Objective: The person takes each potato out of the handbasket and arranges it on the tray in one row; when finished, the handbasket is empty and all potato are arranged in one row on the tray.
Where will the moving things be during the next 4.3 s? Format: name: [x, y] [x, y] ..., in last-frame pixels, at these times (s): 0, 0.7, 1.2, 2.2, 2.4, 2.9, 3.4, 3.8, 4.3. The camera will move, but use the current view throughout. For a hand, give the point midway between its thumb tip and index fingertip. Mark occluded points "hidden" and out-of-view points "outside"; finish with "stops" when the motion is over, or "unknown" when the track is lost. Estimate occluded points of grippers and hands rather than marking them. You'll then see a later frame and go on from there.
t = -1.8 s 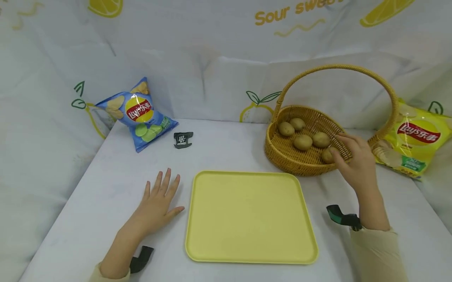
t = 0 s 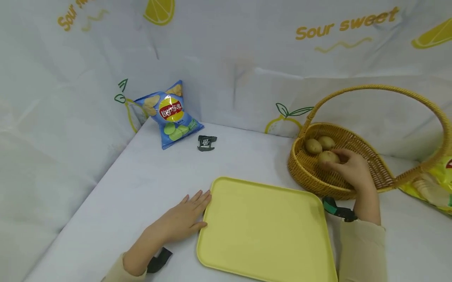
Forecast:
brown potato: [328, 161] [321, 147] [287, 158] [231, 179] [227, 182] [224, 183] stops
right hand: [335, 156] [328, 145] [292, 155] [233, 179] [228, 181] [229, 181] [233, 178] [258, 164] [317, 154]

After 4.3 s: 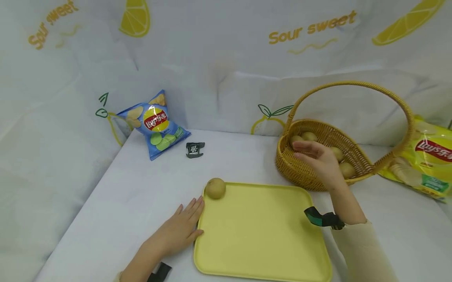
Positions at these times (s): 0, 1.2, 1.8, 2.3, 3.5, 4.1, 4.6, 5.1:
brown potato: [347, 170] [343, 170] [336, 170] [332, 170] [327, 160] [316, 161] [300, 161] [278, 164]
right hand: [301, 149] [344, 163] [338, 165] [335, 166] [332, 157] [320, 159] [305, 159] [282, 162]

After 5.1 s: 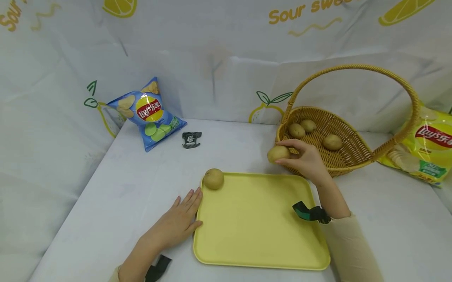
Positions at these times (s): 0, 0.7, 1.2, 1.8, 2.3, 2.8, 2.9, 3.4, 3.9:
brown potato: [278, 155] [258, 160] [245, 175] [233, 181] [233, 182] [232, 182] [232, 182] [232, 181] [235, 181]
right hand: [283, 153] [260, 160] [246, 173] [235, 180] [232, 180] [232, 180] [232, 179] [234, 177] [251, 162]

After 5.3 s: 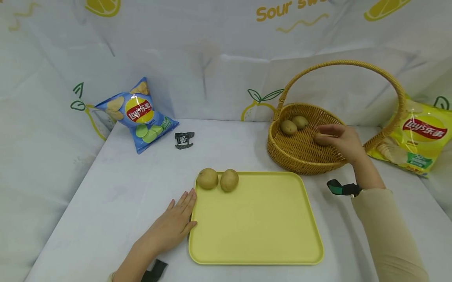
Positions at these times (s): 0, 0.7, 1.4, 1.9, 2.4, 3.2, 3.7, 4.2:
brown potato: [323, 139] [322, 138] [320, 144] [319, 146] [317, 144] [316, 137] [307, 137] [295, 141]
right hand: [324, 132] [330, 129] [321, 139] [319, 143] [318, 141] [316, 135] [309, 136] [298, 141]

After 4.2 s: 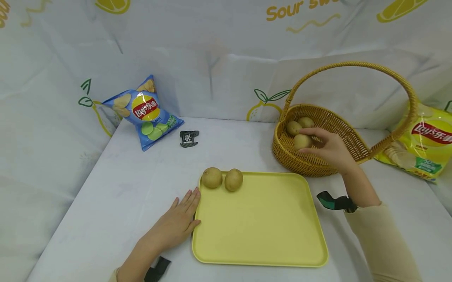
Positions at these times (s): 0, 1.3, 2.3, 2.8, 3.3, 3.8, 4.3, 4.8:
brown potato: [302, 143] [257, 171] [248, 181] stops
right hand: [304, 142] [260, 172] [252, 182] [254, 180] [254, 180] [255, 178] [278, 148] [301, 123]

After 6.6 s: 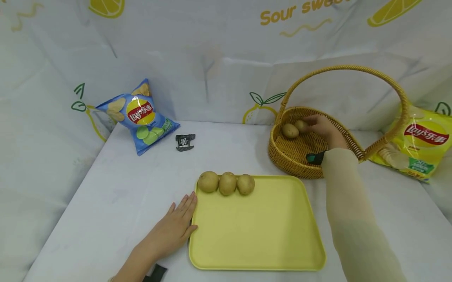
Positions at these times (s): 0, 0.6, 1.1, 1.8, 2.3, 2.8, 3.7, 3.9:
brown potato: [301, 126] [301, 130] [305, 119] [296, 120] [285, 147] [271, 167] [262, 182] [262, 182]
right hand: [309, 123] [307, 127] [311, 116] [303, 119] [293, 149] [278, 169] [268, 183] [268, 183]

